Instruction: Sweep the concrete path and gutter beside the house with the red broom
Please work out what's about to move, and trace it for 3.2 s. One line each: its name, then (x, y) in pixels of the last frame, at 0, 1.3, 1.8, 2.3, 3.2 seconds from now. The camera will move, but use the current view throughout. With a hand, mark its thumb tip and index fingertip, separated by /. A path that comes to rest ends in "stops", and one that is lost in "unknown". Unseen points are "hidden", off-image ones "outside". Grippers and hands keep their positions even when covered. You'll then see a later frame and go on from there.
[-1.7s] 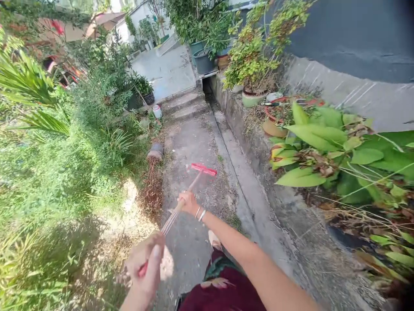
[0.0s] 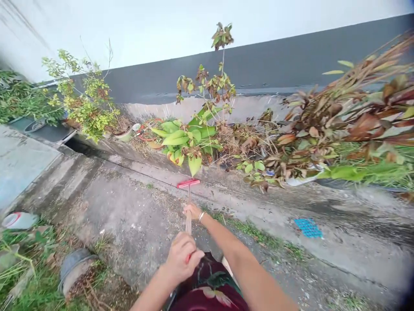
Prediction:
red broom with long striped handle: (189, 216) outside outside outside hidden
right hand: (184, 211)/(190, 213) (296, 267)/(305, 277) outside (235, 258)/(243, 279) outside

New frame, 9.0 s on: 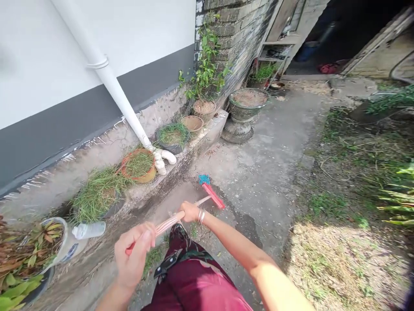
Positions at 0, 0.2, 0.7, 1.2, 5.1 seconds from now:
red broom with long striped handle: (179, 216) (180, 203) (187, 173) (188, 173) (238, 148)
blue plastic grate: (204, 180) (202, 171) (207, 151) (220, 148) (229, 129)
left hand: (147, 230)/(146, 251) (151, 210)/(151, 225) (164, 162)/(164, 173) (158, 154)/(156, 166) (229, 121)/(219, 129)

